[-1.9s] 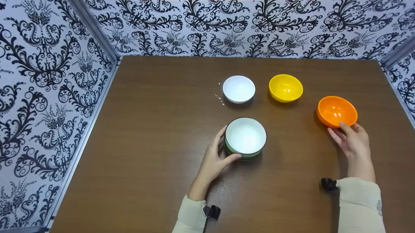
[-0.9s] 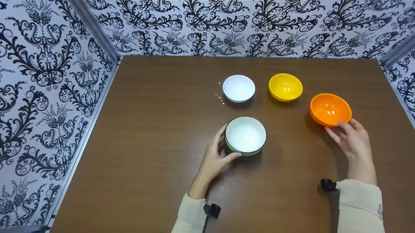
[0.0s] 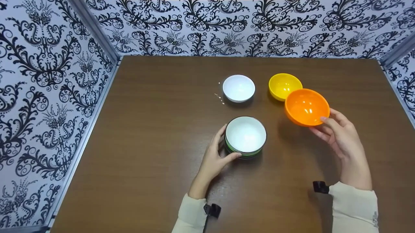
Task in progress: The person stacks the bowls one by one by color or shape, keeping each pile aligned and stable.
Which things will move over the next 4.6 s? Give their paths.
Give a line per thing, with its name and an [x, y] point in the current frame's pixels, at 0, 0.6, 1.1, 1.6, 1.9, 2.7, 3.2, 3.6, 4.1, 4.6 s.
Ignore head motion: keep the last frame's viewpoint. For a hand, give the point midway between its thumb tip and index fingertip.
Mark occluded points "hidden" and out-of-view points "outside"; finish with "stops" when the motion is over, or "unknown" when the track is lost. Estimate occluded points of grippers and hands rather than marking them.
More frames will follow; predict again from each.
orange bowl: [307, 107] [292, 109] [271, 116] [259, 122] [254, 125] [250, 129] [249, 132] stops
right hand: [323, 115] [310, 114] [290, 117] [276, 119] [271, 120] [265, 128] [261, 136] stops

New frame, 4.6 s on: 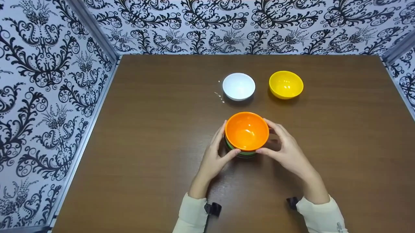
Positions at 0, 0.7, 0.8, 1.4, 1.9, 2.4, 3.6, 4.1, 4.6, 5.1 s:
right hand: [260, 136] [260, 136] [260, 136] [261, 136] [264, 135] [270, 132] [292, 115] [295, 108] [297, 102] [301, 97]

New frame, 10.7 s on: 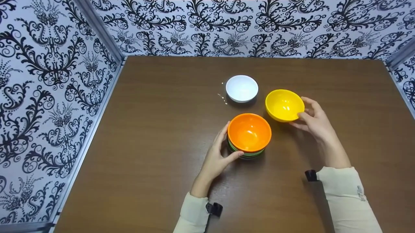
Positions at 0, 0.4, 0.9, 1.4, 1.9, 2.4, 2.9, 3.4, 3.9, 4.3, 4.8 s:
yellow bowl: [285, 106] [283, 110] [283, 106] [279, 104] [269, 109] [265, 112] [262, 115] [258, 119] [255, 121] [254, 123] [252, 126]
right hand: [301, 107] [299, 110] [297, 107] [294, 103] [286, 106] [281, 109] [279, 111] [276, 114] [271, 126] [268, 128] [266, 131]

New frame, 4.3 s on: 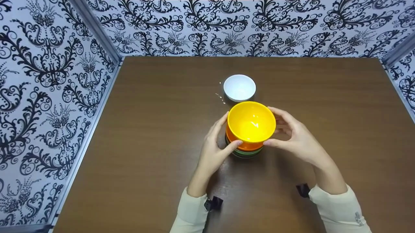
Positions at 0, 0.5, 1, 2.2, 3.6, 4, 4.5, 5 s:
yellow bowl: [252, 122] [250, 125] [250, 127] stops
right hand: [266, 127] [264, 130] [264, 132] [262, 134] [261, 135] [261, 135] [270, 127] [274, 106]

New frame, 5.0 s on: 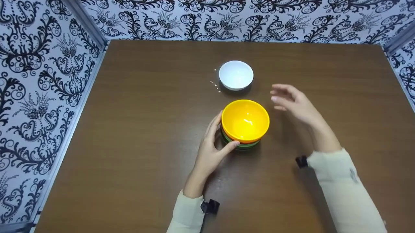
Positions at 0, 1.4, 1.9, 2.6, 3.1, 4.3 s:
right hand: [273, 94] [252, 82] [252, 81] stops

